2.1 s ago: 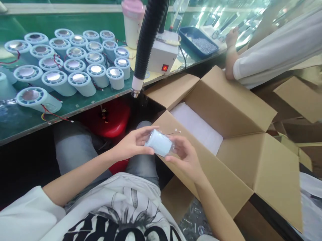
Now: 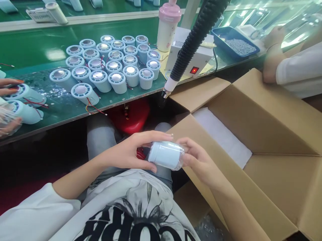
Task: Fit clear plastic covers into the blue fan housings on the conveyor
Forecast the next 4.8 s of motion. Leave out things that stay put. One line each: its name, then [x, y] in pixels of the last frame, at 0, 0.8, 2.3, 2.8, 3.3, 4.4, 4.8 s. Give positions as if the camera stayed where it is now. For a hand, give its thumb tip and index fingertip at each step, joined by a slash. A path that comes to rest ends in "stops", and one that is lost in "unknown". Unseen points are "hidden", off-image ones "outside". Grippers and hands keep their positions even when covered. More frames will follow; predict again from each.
clear plastic cover: [171, 156] [169, 155] hidden hidden [205, 113] [155, 136] [155, 133]
blue fan housing: [166, 155] [164, 155] outside [113, 21] stops
blue fan housing: hidden hidden hidden [135, 42] outside [149, 137] [150, 133]
left hand: [156, 171]/[173, 138] [155, 169]/[171, 141] outside [136, 32]/[134, 33] outside/[128, 8] [150, 152]/[156, 127] [152, 144]/[155, 124]
right hand: [181, 153]/[176, 147] [175, 136]/[167, 167] [185, 109]/[185, 108] unknown

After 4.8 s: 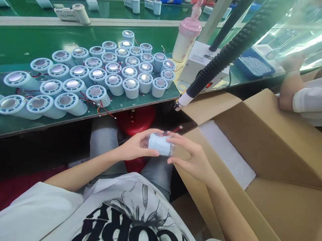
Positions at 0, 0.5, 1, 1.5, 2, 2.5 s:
clear plastic cover: [164, 145] [167, 138] [172, 114] [164, 135] [164, 154] [162, 157]
blue fan housing: [159, 144] [163, 137] [170, 112] [159, 134] [158, 153] [157, 155]
left hand: [160, 156]/[164, 134] [161, 147]/[164, 124] [171, 111]/[170, 105] [154, 146]/[162, 121] [151, 171]/[164, 138] [149, 174]/[163, 140]
right hand: [168, 158]/[167, 143] [167, 151]/[172, 136] [169, 124]/[177, 115] [164, 149]/[169, 132] [168, 165]/[169, 144] [170, 149]/[168, 149]

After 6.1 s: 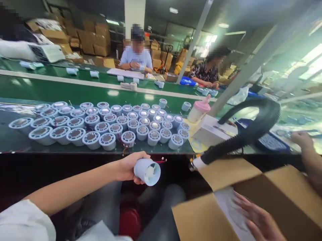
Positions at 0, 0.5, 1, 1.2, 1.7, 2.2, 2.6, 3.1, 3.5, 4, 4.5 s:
clear plastic cover: hidden [170, 207] [169, 214] [168, 210] [169, 217] [169, 220] [169, 222] [169, 220] [189, 186] [186, 183] [181, 220]
blue fan housing: [147, 171] [152, 208] [163, 211] [164, 207] [164, 214] [164, 217] [164, 218] [164, 218] [187, 182] [185, 180] [177, 215]
left hand: [153, 156]/[152, 169] [161, 201]/[162, 203] [158, 233]/[172, 200] [162, 223]/[171, 194] [157, 237]/[173, 196] [155, 240]/[173, 200] outside/[172, 201] [153, 239]/[172, 196] [184, 184]/[189, 170] [179, 188]/[184, 170] [167, 231]/[182, 200]

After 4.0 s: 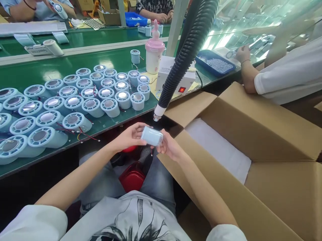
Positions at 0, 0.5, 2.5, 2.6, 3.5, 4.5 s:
clear plastic cover: [155, 137] [150, 170] hidden [137, 169] [122, 176] [116, 179]
blue fan housing: [151, 136] [142, 170] outside outside outside hidden
blue fan housing: [77, 123] [77, 123] [77, 123] [77, 123] hidden [113, 178]
left hand: [148, 145]/[150, 128] [139, 186]/[146, 156] outside outside unknown
right hand: [161, 129]/[151, 138] [163, 153]/[149, 167] unknown

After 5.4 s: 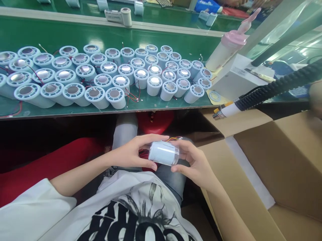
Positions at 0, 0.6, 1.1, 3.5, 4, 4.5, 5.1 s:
blue fan housing: [163, 153] [161, 155] [161, 156] [159, 23] stops
blue fan housing: [116, 98] [116, 98] [116, 98] [116, 98] [108, 97] [149, 146] [162, 146]
left hand: [158, 170]/[170, 139] [155, 172]/[169, 141] [153, 172]/[169, 142] [128, 83]/[112, 82] [113, 94]/[113, 95] [158, 129]/[156, 139] [167, 162]/[170, 137]
right hand: [171, 168]/[172, 145] [174, 156]/[170, 147] [175, 143]/[163, 157] unknown

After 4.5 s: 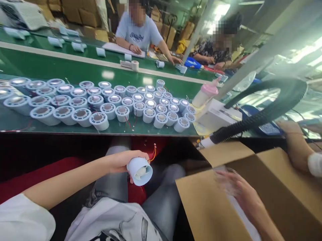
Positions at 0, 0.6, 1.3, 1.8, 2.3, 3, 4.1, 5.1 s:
clear plastic cover: hidden [159, 175] [159, 178] [160, 181] [160, 183] [161, 184] [186, 160] [190, 175]
blue fan housing: [139, 171] [152, 172] [156, 176] [156, 180] [156, 182] [157, 182] [183, 156] [186, 172]
left hand: [149, 155]/[146, 164] [155, 190]/[160, 163] [152, 183]/[160, 163] [149, 198]/[163, 166] [147, 199]/[163, 168] [148, 197]/[161, 166] [181, 161]/[188, 146] [177, 185]/[194, 160]

